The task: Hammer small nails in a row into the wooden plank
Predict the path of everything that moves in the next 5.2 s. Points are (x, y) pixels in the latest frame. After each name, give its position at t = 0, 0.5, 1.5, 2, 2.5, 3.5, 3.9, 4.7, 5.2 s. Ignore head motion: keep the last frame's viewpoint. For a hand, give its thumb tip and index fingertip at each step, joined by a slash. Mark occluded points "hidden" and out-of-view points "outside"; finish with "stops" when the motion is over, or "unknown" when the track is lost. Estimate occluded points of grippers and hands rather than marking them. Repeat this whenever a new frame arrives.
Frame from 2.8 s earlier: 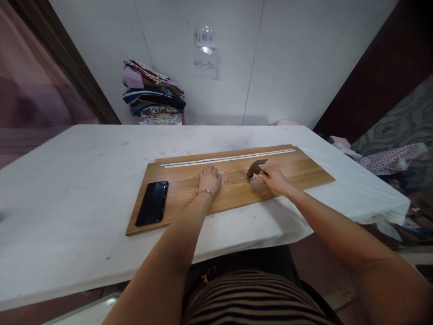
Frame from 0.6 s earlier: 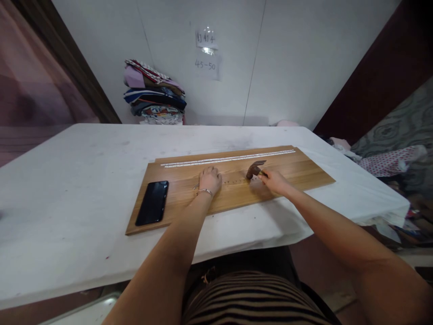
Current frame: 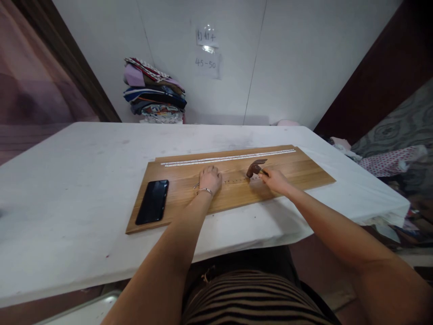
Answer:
claw hammer: (256, 168) (256, 168) (256, 168) (257, 166) (248, 167) (241, 168) (242, 168) (243, 171) (243, 171)
left hand: (218, 174)/(219, 175) (218, 174)/(218, 175) (218, 174)/(218, 175) (216, 170)/(217, 167) (251, 160)/(252, 165) (240, 173)/(237, 180) stops
right hand: (259, 175)/(260, 179) (260, 175)/(260, 179) (260, 175)/(261, 180) (260, 174)/(263, 177) (246, 167)/(240, 162) (280, 169)/(281, 169) stops

